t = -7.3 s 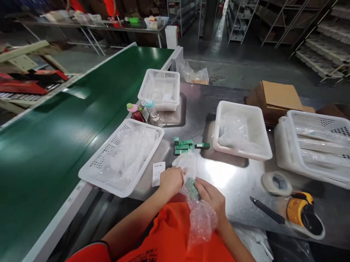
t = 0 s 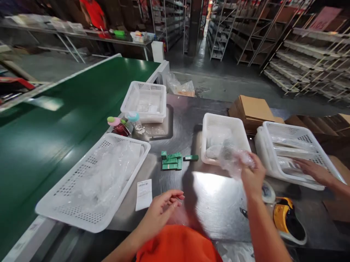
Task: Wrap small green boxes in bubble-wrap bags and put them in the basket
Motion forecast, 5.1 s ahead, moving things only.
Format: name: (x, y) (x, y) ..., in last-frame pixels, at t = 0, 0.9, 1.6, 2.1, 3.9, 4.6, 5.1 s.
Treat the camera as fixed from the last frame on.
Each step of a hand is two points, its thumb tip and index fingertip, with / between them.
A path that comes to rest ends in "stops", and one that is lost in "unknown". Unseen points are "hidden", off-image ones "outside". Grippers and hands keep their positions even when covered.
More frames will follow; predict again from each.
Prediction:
bubble-wrapped pack of green boxes: (234, 159) (227, 150) stops
stack of small green boxes: (171, 157) (168, 151) (163, 152) (164, 150) (174, 193) (188, 202) (203, 207)
clear bubble-wrap bag: hidden hidden hidden hidden hidden (101, 174) (159, 179)
left hand: (179, 203)/(183, 195) (152, 181)/(157, 180) (162, 157)/(165, 152) (160, 151)/(160, 150) (155, 181)/(158, 182) (91, 177)/(97, 183) (165, 181)/(161, 178)
right hand: (236, 160)/(237, 151) (180, 154)/(173, 149) (168, 155)/(162, 148) (167, 152)/(169, 148) (176, 197)/(178, 185) (195, 192)/(190, 182) (209, 199)/(205, 178)

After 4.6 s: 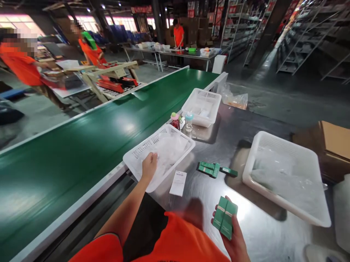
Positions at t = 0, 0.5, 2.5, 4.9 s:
stack of small green boxes: (225, 217) (245, 228) (229, 224) hidden
clear bubble-wrap bag: (161, 154) (206, 179) (233, 210) (203, 221)
left hand: (156, 154)/(157, 160) (211, 183)/(206, 179) (222, 215)/(230, 212) (202, 202)/(205, 203)
right hand: (233, 211)/(226, 198) (257, 227)/(249, 203) (226, 219)/(222, 210) (202, 196)/(202, 195)

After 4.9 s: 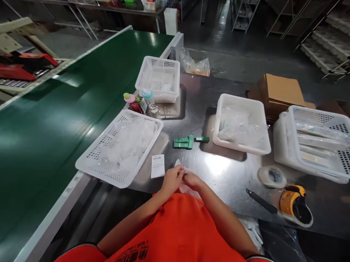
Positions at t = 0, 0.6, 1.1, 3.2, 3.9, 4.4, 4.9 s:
stack of small green boxes: hidden (178, 165) (196, 163) (198, 174) (203, 173) (205, 172) (194, 182)
clear bubble-wrap bag: (185, 185) (179, 165) (199, 171) (199, 183) (203, 180) (205, 178) (197, 186)
clear bubble-wrap bag: hidden hidden hidden (174, 157) (177, 159) (179, 169) (183, 170)
left hand: (181, 171)/(185, 171) (194, 170)/(197, 170) (194, 176)/(198, 169) (170, 154)/(169, 146) (183, 177)/(187, 168) (183, 174)/(184, 176) (188, 177)/(191, 177)
right hand: (179, 167)/(180, 166) (203, 158)/(188, 167) unknown

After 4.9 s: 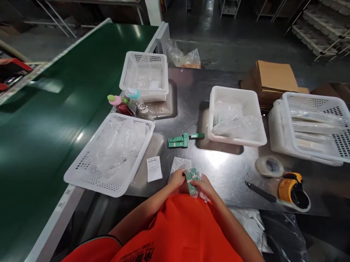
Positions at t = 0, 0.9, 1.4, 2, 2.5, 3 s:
stack of small green boxes: (192, 180) (191, 177) (194, 178) (195, 175) (193, 168) (195, 168)
clear bubble-wrap bag: (195, 184) (191, 178) (194, 185) (195, 183) (192, 177) (192, 177)
clear bubble-wrap bag: (180, 170) (178, 161) (186, 168) (180, 157) (192, 151) (195, 163)
left hand: (186, 176)/(189, 176) (187, 170)/(188, 172) (183, 177)/(188, 175) (186, 176)/(191, 175) (178, 165)/(181, 165) (178, 171)/(181, 168)
right hand: (191, 182)/(192, 178) (194, 185)/(192, 172) (194, 172)/(192, 177) (188, 176)/(188, 176) (192, 166)/(192, 166) (191, 167)/(189, 170)

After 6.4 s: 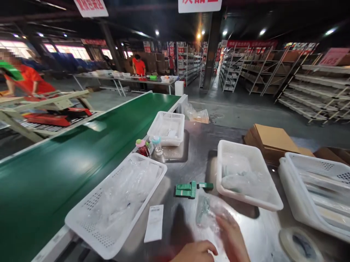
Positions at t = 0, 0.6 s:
stack of small green boxes: (206, 211) (237, 168)
clear bubble-wrap bag: (209, 218) (238, 168)
clear bubble-wrap bag: (211, 212) (236, 166)
left hand: outside (163, 229)/(170, 231)

